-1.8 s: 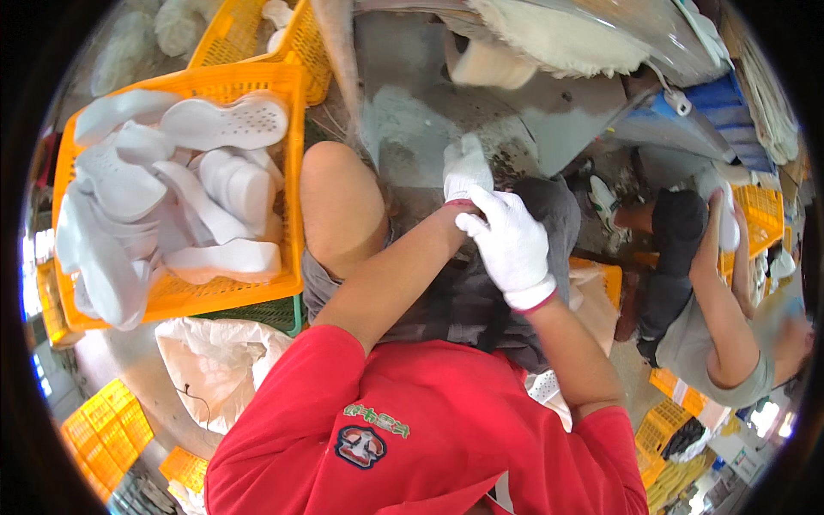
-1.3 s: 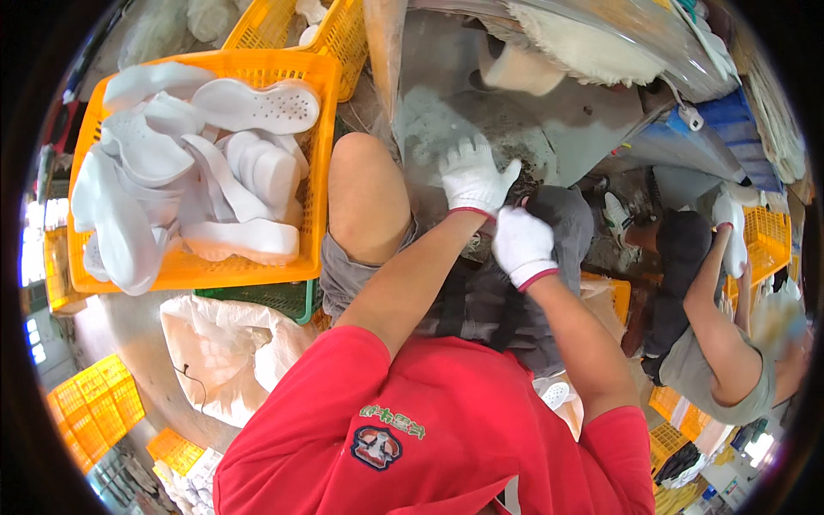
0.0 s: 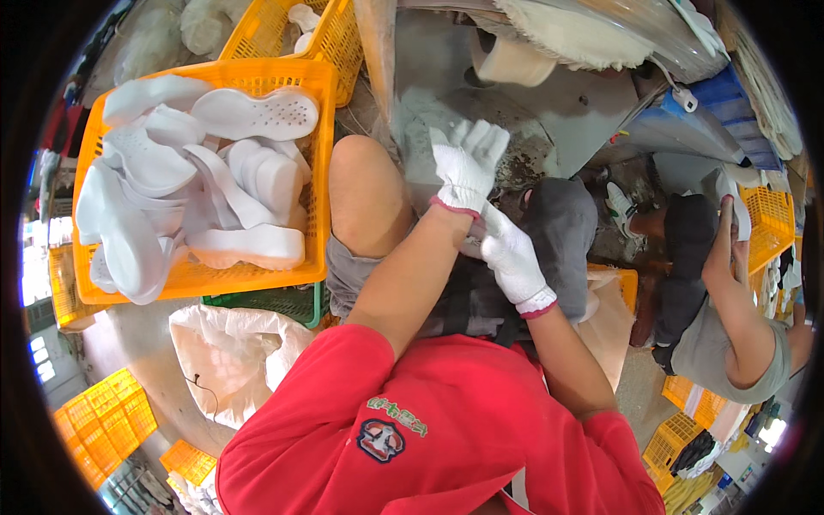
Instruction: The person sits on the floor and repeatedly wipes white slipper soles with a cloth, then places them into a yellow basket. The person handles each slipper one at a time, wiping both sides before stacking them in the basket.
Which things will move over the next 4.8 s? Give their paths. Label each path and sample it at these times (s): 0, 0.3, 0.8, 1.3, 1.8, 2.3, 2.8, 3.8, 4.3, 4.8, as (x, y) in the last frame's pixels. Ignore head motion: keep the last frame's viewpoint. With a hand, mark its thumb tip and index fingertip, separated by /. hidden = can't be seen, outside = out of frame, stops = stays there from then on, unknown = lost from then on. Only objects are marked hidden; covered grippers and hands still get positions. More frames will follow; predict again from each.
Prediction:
white slipper sole: (246, 246) (246, 246) (246, 246) (246, 246) (246, 246) (246, 246) (246, 246) (566, 193) (611, 163) (546, 116)
left hand: (431, 129)/(471, 121) (434, 125)/(484, 114) (511, 118)/(506, 102) (520, 234)/(517, 211) (510, 237)/(510, 224) (506, 215)/(509, 203) (501, 273)/(506, 264) (496, 154)/(482, 148) (568, 109)/(568, 104) (514, 87)/(513, 88)
right hand: (474, 231)/(471, 206) (471, 218)/(478, 221) (464, 247)/(476, 244) (477, 224)/(485, 217) (491, 170)/(485, 153) (502, 173)/(504, 164) (479, 177)/(461, 181) (608, 242)/(610, 225) (607, 198)/(633, 176) (583, 121)/(587, 96)

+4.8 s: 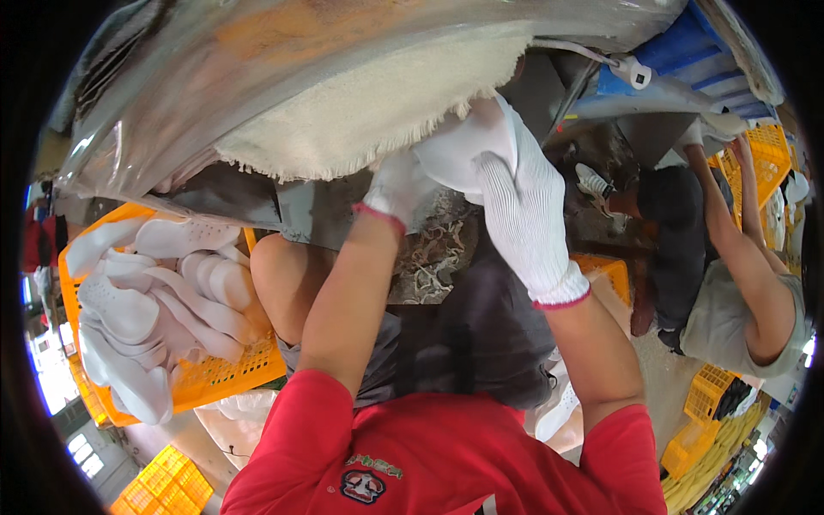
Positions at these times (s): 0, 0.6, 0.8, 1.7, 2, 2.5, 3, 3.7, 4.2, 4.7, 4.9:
white slipper sole: (466, 148) (510, 195) (512, 136) (423, 217) (424, 194) (423, 234) (417, 199) (429, 231) (416, 188) (416, 224) (444, 239)
left hand: (422, 122)/(429, 118) (474, 141)/(480, 137) (470, 104)/(475, 103) (373, 143)/(434, 139) (399, 137)/(417, 135) (380, 126)/(422, 126) (374, 129)/(416, 110) (385, 144)/(417, 138) (398, 142)/(402, 140) (358, 141)/(380, 119) (390, 161)/(411, 150)
right hand: (494, 166)/(495, 127) (492, 201)/(539, 148) (505, 174)/(572, 127) (431, 274)/(396, 244) (396, 219)/(391, 179) (381, 267)/(394, 187) (388, 270)/(411, 208) (365, 226)/(383, 172) (412, 261)/(409, 232) (429, 251)/(442, 220) (457, 314)/(485, 260)

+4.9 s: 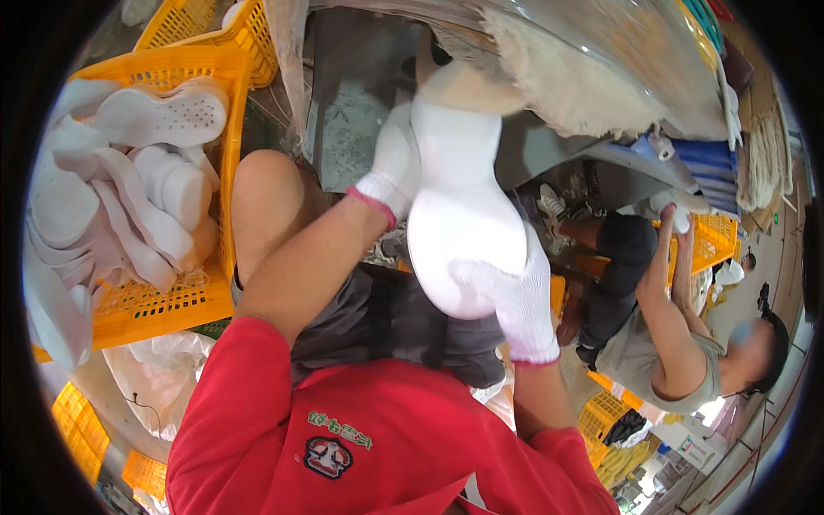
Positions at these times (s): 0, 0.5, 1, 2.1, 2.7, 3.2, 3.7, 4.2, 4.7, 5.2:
white slipper sole: (461, 200) (510, 231) hidden hidden hidden hidden hidden hidden hidden hidden
white slipper sole: (147, 206) (147, 206) (259, 224) (471, 142) (533, 140) (489, 200) (448, 170) (450, 128) (439, 197) (438, 143)
left hand: (419, 111)/(445, 110) (396, 156)/(386, 145) (298, 218)/(308, 182) (398, 128)/(395, 97) (500, 96)/(501, 110) (504, 161)/(492, 144) (418, 95)/(456, 106) (447, 120)/(439, 106) (424, 100)/(457, 108) (434, 103)/(452, 115)
right hand: (466, 272)/(493, 230) (490, 213)/(499, 184) (502, 229)/(503, 200) (542, 146)/(537, 133) (543, 168)/(590, 150) (511, 151)/(546, 113) (442, 204)/(451, 168) (431, 150)/(438, 129) (411, 250)/(450, 189) (418, 181)/(456, 152)

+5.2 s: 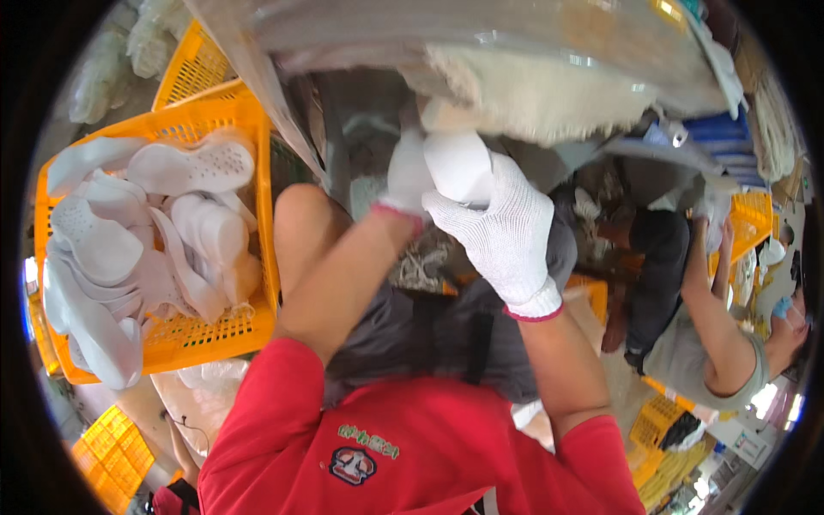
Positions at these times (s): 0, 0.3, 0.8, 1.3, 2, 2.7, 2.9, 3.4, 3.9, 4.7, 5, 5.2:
white slipper sole: (457, 165) (468, 221) (475, 190) (477, 206) hidden hidden hidden hidden hidden hidden hidden hidden
white slipper sole: (184, 267) (184, 267) (184, 267) (184, 267) (184, 267) (242, 258) (474, 271) (563, 201) (475, 190) (487, 189) (538, 183) (474, 203)
left hand: (448, 126)/(470, 135) (480, 146)/(481, 137) (433, 117)/(433, 107) (456, 129)/(444, 110) (238, 223)/(198, 219) (248, 283)/(231, 249) (454, 301)/(475, 272) (513, 123)/(534, 124) (474, 187)/(461, 164) (497, 171)/(486, 177) (532, 120)/(530, 130) (432, 124)/(484, 135)
right hand: (439, 206)/(473, 172) (439, 191)/(454, 151) (447, 183)/(438, 173) (492, 229)/(499, 191) (576, 305)/(583, 282) (531, 299)/(540, 268) (560, 300)/(560, 270) (566, 252)/(618, 211) (529, 126)/(528, 132) (522, 135)/(546, 112) (542, 233)/(544, 185) (485, 268)/(472, 235)

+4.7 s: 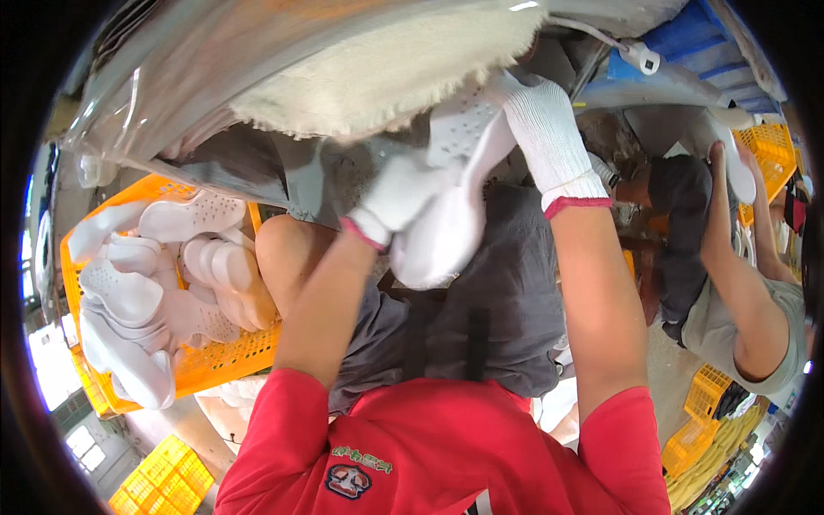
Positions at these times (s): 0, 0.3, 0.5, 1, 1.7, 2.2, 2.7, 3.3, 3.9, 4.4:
white slipper sole: (453, 180) (502, 163) (432, 200) (423, 149) (429, 209) (397, 162) (436, 236) (422, 207) (434, 188) (440, 201)
left hand: (462, 159)/(459, 167) (484, 96)/(495, 107) (384, 128)/(443, 124) (427, 137)/(405, 119) (380, 119)/(439, 114) (350, 139)/(411, 124) (412, 140)/(425, 135) (395, 106)/(416, 112) (402, 102)/(416, 101) (382, 107)/(409, 108)
right hand: (475, 115)/(502, 83) (516, 217)/(504, 164) (455, 266)/(428, 235) (411, 170)/(422, 149) (407, 280)/(435, 206) (380, 206)/(403, 176) (394, 259)/(414, 182) (383, 240)/(384, 205) (428, 174)/(430, 146) (439, 196)/(447, 163)

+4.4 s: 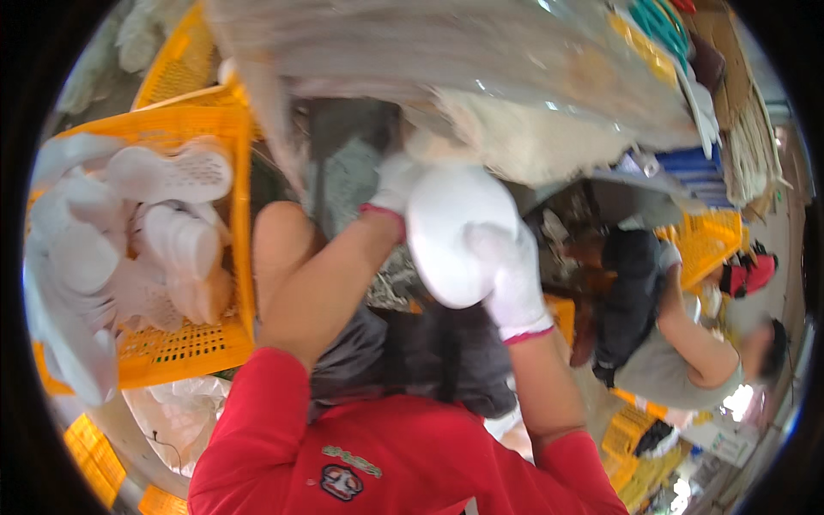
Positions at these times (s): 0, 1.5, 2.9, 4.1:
white slipper sole: (457, 232) (439, 206) hidden hidden
white slipper sole: (170, 173) (170, 173) (224, 281) (531, 228)
left hand: (414, 126)/(432, 134) (426, 140)/(417, 118) (199, 258)/(181, 204) (508, 174)/(502, 151)
right hand: (474, 230)/(475, 200) (465, 203)/(438, 184) (466, 340)/(478, 273) (536, 265)/(561, 232)

